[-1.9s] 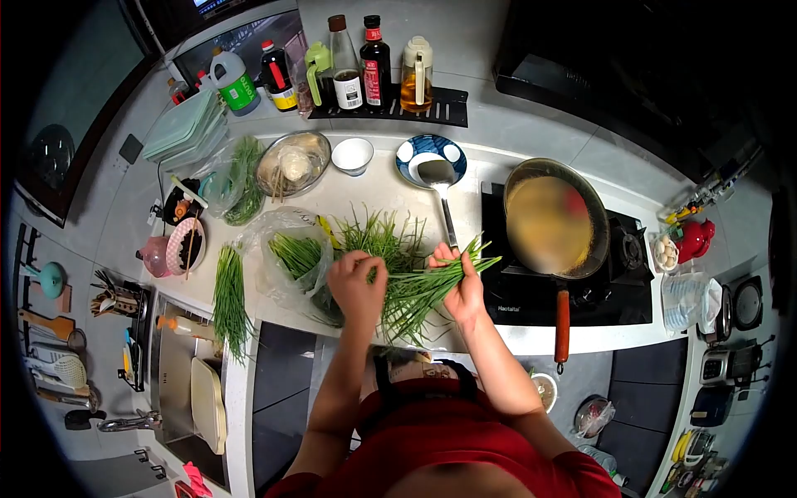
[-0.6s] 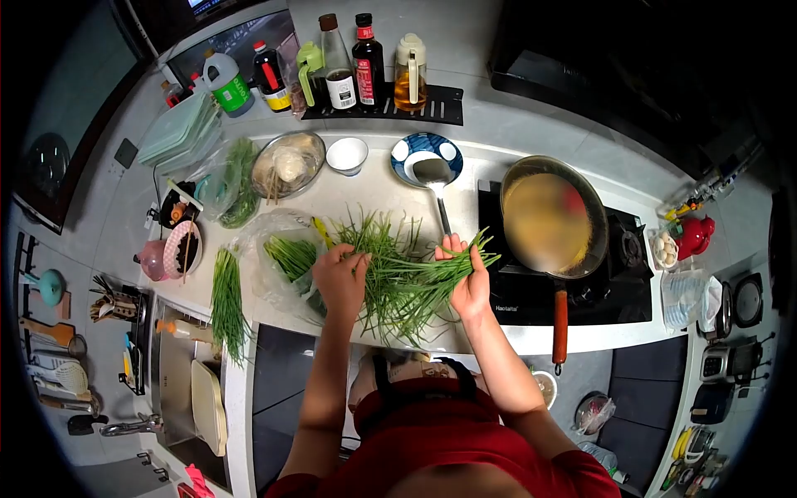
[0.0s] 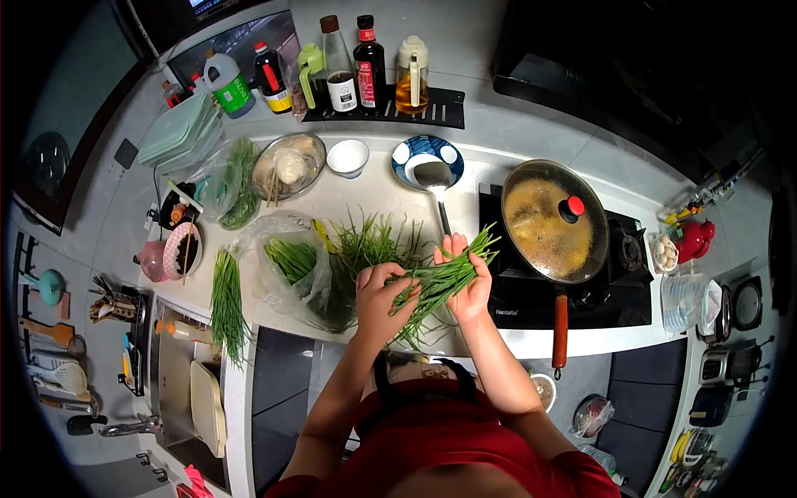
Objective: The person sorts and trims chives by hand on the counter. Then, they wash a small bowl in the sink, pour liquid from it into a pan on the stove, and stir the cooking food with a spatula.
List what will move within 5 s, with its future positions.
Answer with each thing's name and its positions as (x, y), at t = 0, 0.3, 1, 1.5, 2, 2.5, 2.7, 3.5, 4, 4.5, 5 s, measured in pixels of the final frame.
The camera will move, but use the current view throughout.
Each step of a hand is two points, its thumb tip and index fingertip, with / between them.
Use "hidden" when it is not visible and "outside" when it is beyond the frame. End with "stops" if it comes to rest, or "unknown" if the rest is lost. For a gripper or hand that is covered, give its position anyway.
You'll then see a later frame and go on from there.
left hand: (414, 293)/(411, 283) (413, 290)/(410, 283) (422, 294)/(426, 279) (412, 283)/(419, 280) (408, 297)/(411, 292) (406, 298)/(400, 297) (411, 301)/(407, 299) (362, 278)/(360, 271) (419, 308)/(419, 305) stops
right hand: (472, 254)/(462, 235) (472, 266)/(464, 235) (451, 253)/(440, 239) (448, 258)/(440, 244) (452, 260)/(450, 247) (454, 262)/(456, 248) (451, 264)/(454, 249) (464, 265)/(469, 260) stops

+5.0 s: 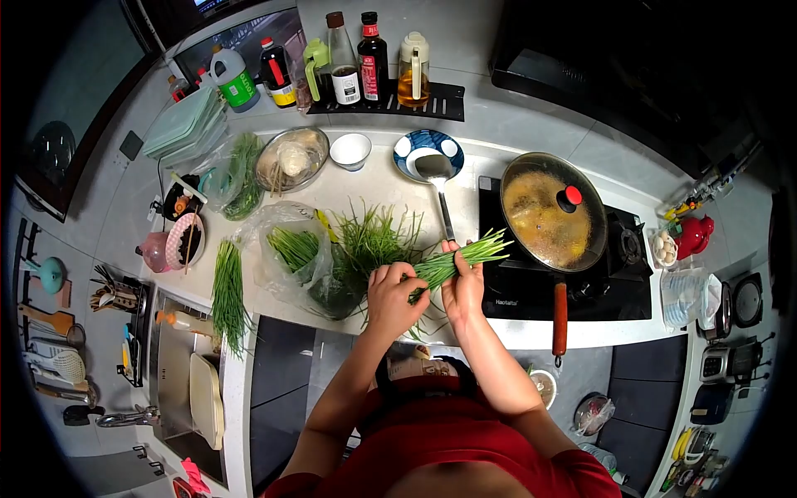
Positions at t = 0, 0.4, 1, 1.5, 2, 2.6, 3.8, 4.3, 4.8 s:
left hand: (425, 291)/(423, 287) (424, 288)/(423, 286) (369, 260)/(368, 263) (378, 262)/(377, 254) (411, 296)/(408, 294) (409, 292)/(408, 292) (383, 272)/(381, 269) (413, 265)/(410, 262) (419, 271)/(419, 270)
right hand: (460, 253)/(466, 241) (454, 253)/(455, 245) (463, 248)/(459, 248) (459, 249)/(450, 244) (456, 251)/(451, 241) (455, 252)/(454, 241) (456, 252)/(454, 245) (450, 256)/(444, 246) (442, 259)/(436, 248)

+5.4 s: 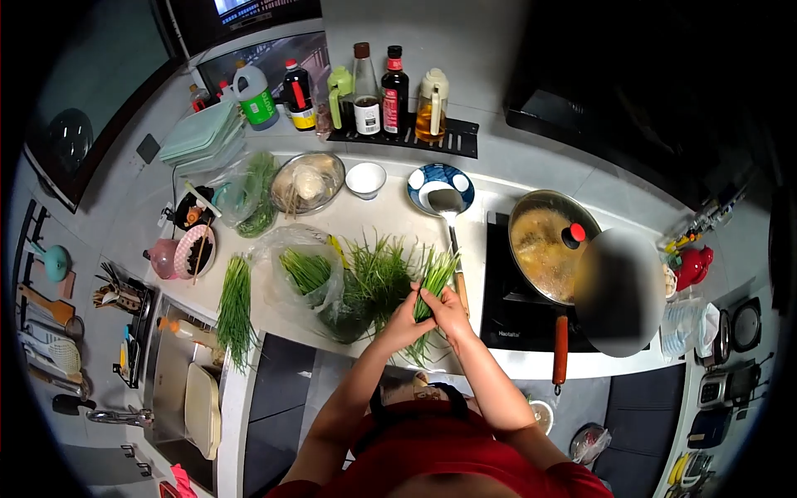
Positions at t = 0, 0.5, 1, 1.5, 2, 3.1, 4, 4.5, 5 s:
bunch of green chives: (428, 294) (295, 285) (231, 291) (235, 306) stops
glass lid with red knob: (554, 245) (554, 245) (554, 245) (554, 245) (554, 245) (508, 238) (184, 390) (145, 342) (136, 243)
left hand: (434, 318)/(426, 288) (300, 308)/(297, 298) (236, 302)/(222, 286) (241, 286)/(240, 281) (422, 279)/(427, 268) (526, 256)/(525, 233) (180, 432)/(169, 424) (128, 421)/(119, 417) (129, 326)/(121, 318)
right hand: (425, 289)/(418, 283) (288, 293)/(292, 298) (241, 305)/(246, 296) (255, 294)/(261, 275) (449, 271)/(446, 267) (520, 225)/(535, 214) (171, 388)/(173, 376) (143, 338)/(149, 340) (134, 250)/(139, 257)

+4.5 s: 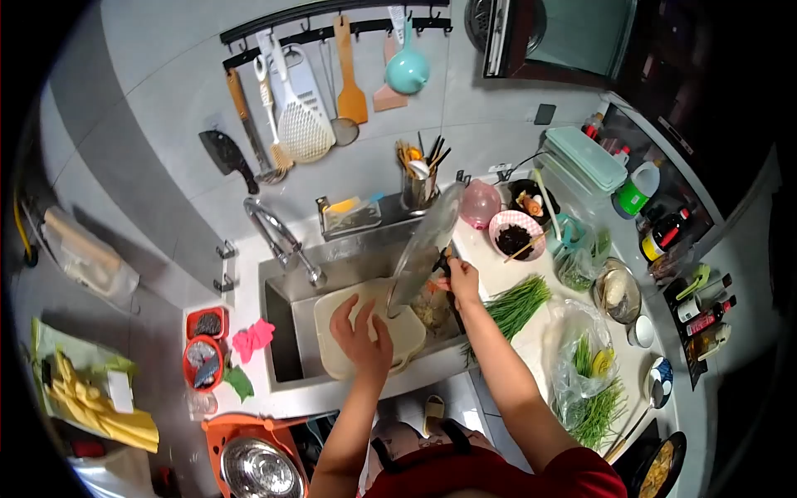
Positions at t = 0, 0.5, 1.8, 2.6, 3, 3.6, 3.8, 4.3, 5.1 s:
glass lid with red knob: (426, 249) (505, 177) (488, 147) stops
small white bowl with blue pattern: (640, 331) (640, 331) (640, 331) (640, 331) (640, 331) (642, 331) (649, 335) (568, 332) (323, 284)
left hand: (374, 317)/(370, 303) (465, 240)/(467, 225) (484, 215)/(485, 202) (588, 348)/(595, 342) (631, 403)/(634, 397) (632, 336)/(628, 338) (636, 340)/(633, 338) (545, 350)/(544, 339) (294, 263)/(295, 258)
right hand: (451, 258)/(447, 262) (516, 189)/(508, 196) (499, 162)/(496, 162) (599, 341)/(596, 334) (636, 420)/(635, 415) (631, 411)/(630, 407) (639, 401)/(636, 398) (573, 352)/(575, 338) (339, 299)/(341, 292)

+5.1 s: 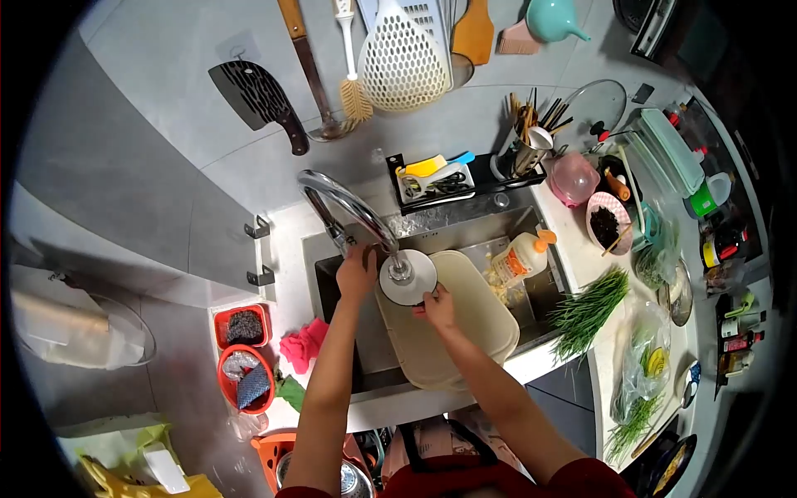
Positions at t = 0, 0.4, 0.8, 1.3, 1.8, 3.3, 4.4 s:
small white bowl with blue pattern: (407, 278) (405, 278) (409, 281) (457, 310) (625, 409) (692, 464) (683, 358)
left hand: (369, 252)/(367, 243) (369, 249)/(365, 244) (368, 248)/(366, 244) (369, 276)/(365, 274) (602, 407)/(603, 395) (686, 468)/(696, 452) (679, 355)/(673, 357)
right hand: (425, 294)/(424, 283) (423, 295)/(423, 283) (426, 298)/(429, 285) (470, 329)/(469, 321) (619, 428)/(621, 417) (668, 489)/(670, 484) (652, 452)/(659, 450)

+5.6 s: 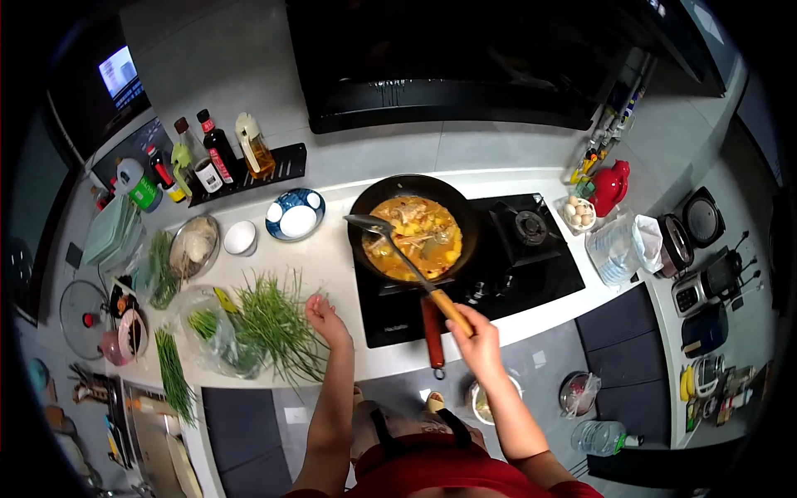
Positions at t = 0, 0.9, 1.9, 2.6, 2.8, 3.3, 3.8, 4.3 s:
metal spatula with wooden handle: (408, 264) (499, 272) (448, 275) (423, 255) (426, 269) (455, 282) (432, 218) (433, 238)
left hand: (322, 301)/(315, 296) (360, 313)/(350, 305) (367, 308)/(360, 299) (436, 319)/(433, 322) (402, 311)/(398, 311) (392, 308)/(387, 305) (372, 316)/(367, 312) (372, 314)/(371, 308)
right hand: (451, 323)/(458, 307) (555, 293)/(551, 283) (487, 314)/(486, 303) (457, 293)/(459, 280) (466, 304)/(466, 290) (502, 318)/(502, 303) (467, 263)/(466, 247) (462, 270)/(458, 255)

